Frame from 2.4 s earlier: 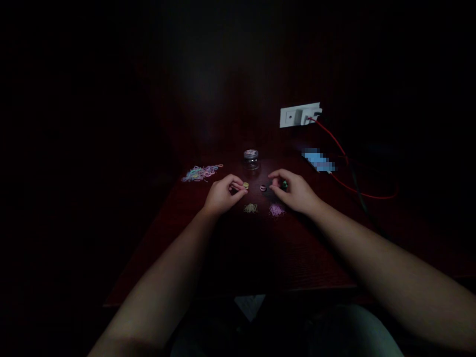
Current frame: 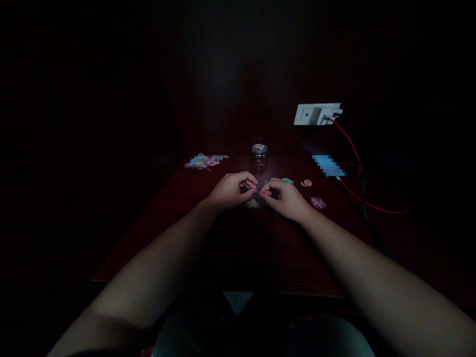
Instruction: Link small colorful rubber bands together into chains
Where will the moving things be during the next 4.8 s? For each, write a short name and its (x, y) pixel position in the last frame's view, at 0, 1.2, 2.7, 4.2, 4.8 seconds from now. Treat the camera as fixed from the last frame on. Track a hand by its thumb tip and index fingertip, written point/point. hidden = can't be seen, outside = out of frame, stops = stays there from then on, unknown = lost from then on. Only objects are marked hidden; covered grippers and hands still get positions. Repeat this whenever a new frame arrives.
left hand: (255, 191)/(257, 184) (239, 184)/(248, 176) (253, 184)/(254, 176) (257, 190)/(260, 182) (259, 189)/(260, 181)
right hand: (262, 194)/(261, 196) (270, 187)/(268, 190) (263, 190)/(262, 186) (265, 193)/(264, 195) (266, 194)/(265, 196)

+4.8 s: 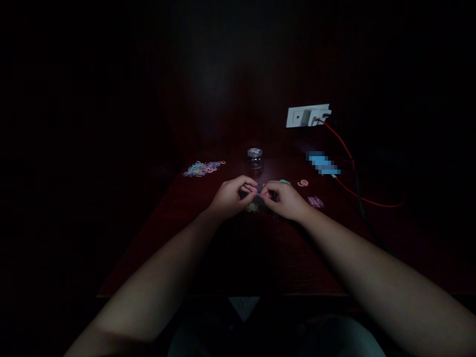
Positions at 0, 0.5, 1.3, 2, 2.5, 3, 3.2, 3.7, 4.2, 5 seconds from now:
left hand: (256, 194)/(257, 186) (258, 195)/(258, 187) (257, 195)/(257, 187) (259, 200)/(259, 188) (257, 197)/(257, 186) (258, 197)/(256, 188) (257, 197)/(256, 189) (259, 200)/(258, 192) (258, 196)/(258, 190) (257, 199)/(259, 196)
right hand: (264, 198)/(264, 201) (263, 197)/(261, 198) (264, 193)/(262, 195) (263, 194)/(263, 197) (263, 196)/(263, 197) (263, 196)/(263, 199) (263, 196)/(263, 197) (261, 197)/(263, 197) (269, 197)/(269, 199) (288, 203)/(287, 203)

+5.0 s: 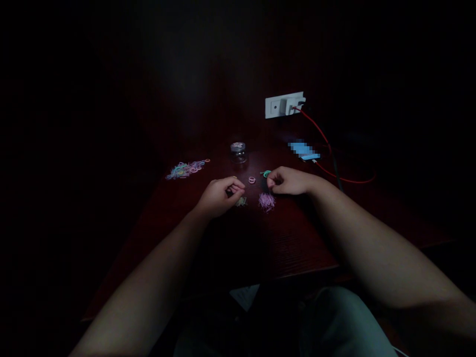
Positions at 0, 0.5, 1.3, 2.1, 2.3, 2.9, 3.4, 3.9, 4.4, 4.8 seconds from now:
small pink and purple rubber bands: hidden hidden hidden hidden hidden hidden (200, 172) (251, 172) stops
left hand: (244, 192)/(245, 188) (263, 219)/(269, 218) (256, 214)/(270, 214) (208, 182)/(212, 181) (189, 181)/(189, 182) (194, 180)/(186, 178) (201, 173)/(199, 172) (253, 173)/(247, 171) (255, 181)/(250, 173) (251, 178)/(249, 173)
right hand: (274, 191)/(273, 192) (269, 190)/(268, 190) (266, 186)/(265, 187) (263, 184)/(263, 184) (263, 181)/(262, 182) (262, 181)/(262, 182) (259, 181)/(259, 183) (257, 175)/(252, 168) (256, 176)/(253, 178) (256, 176)/(254, 178)

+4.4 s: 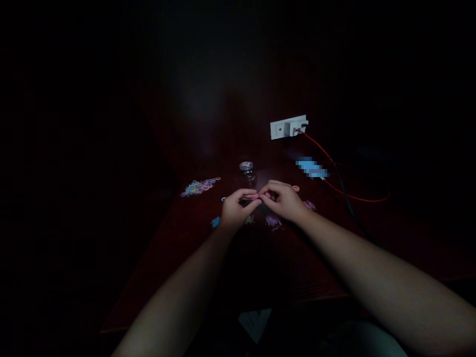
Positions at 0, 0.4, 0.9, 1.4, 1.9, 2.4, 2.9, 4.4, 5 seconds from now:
left hand: (261, 201)/(256, 193) (258, 198)/(255, 193) (257, 198)/(256, 195) (258, 200)/(256, 200) (258, 200)/(256, 199) (258, 200)/(256, 198) (258, 200)/(257, 199) stops

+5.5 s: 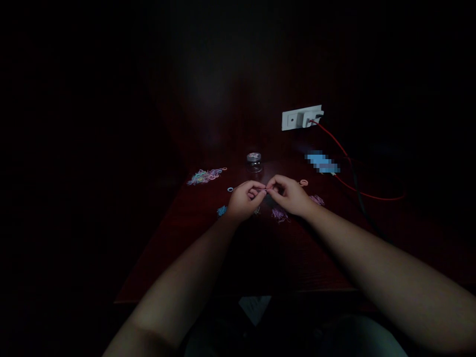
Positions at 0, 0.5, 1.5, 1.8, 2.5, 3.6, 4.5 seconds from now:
right hand: (269, 191)/(268, 191) (269, 190)/(268, 192) (267, 193)/(267, 194) (267, 193)/(267, 195) (270, 191)/(270, 192) (276, 190)/(273, 192) (282, 197)/(276, 200)

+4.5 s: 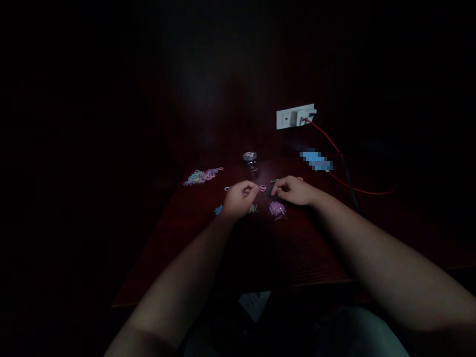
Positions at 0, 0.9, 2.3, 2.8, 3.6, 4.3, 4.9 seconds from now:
small pink rubber band: hidden hidden hidden hidden hidden (191, 186) (281, 183)
left hand: (259, 187)/(261, 190) (204, 186)/(205, 180) (203, 185)/(202, 184) (202, 183)/(201, 185) (202, 186)/(200, 183) (193, 187)/(189, 186) (280, 185)/(278, 183)
right hand: (279, 194)/(273, 198) (274, 190)/(269, 192) (272, 191)/(269, 192) (272, 192)/(268, 193) (272, 190)/(268, 192) (307, 162)/(302, 163) (294, 176)/(294, 181)

